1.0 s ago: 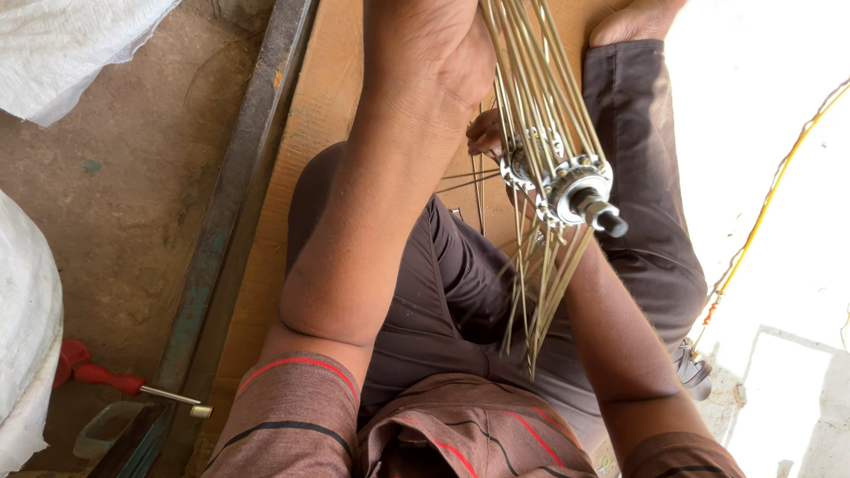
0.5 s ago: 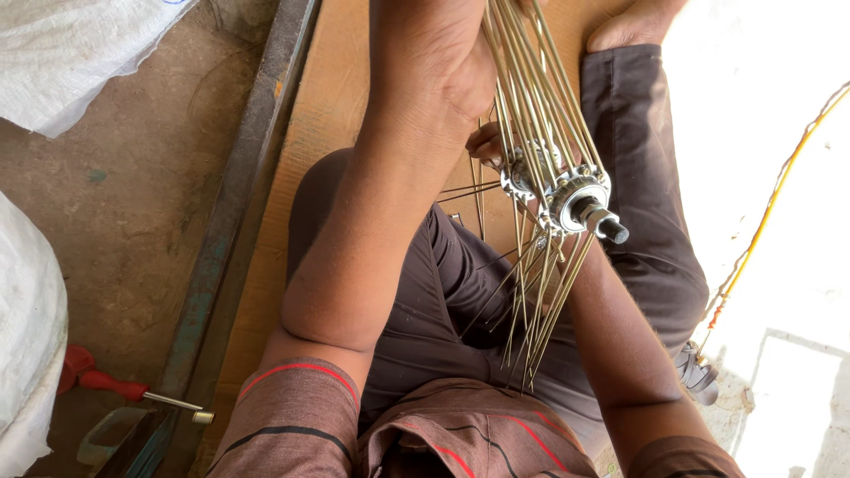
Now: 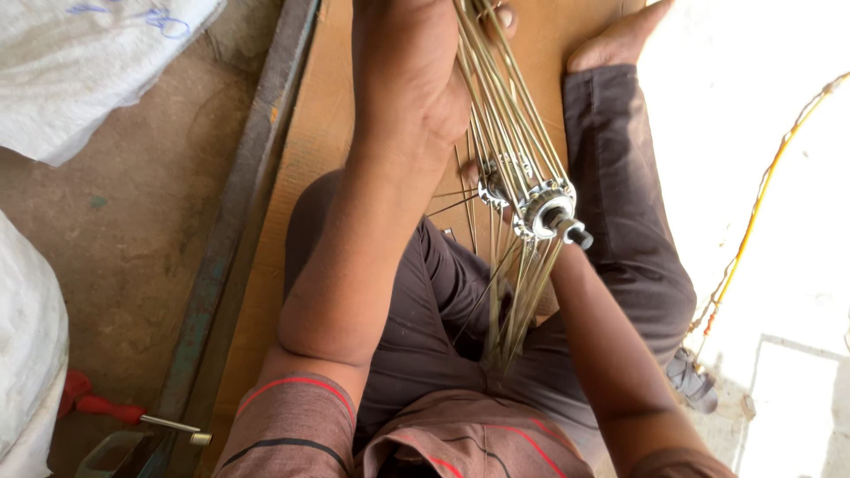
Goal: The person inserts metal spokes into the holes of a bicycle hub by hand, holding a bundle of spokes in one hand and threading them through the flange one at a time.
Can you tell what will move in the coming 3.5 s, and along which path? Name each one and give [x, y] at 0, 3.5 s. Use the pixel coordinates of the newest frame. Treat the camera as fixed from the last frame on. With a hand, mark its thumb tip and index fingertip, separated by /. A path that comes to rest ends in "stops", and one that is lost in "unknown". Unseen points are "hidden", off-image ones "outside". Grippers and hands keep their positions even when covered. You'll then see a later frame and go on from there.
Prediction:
bicycle hub with bundle of spokes: [531, 199] [468, 184]
right hand: [478, 210]/[470, 193] [484, 188]/[461, 161]

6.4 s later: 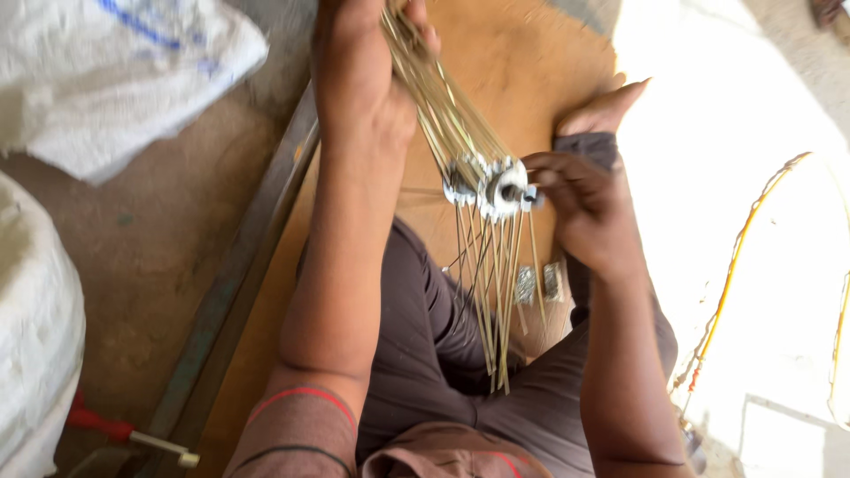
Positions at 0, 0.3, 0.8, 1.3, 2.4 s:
bicycle hub with bundle of spokes: hidden [564, 257] [686, 337] [666, 318] hidden
right hand: [543, 172]/[528, 161] [531, 161]/[517, 148] [551, 170]/[529, 170] [624, 225]/[633, 221] [510, 209]/[454, 212]

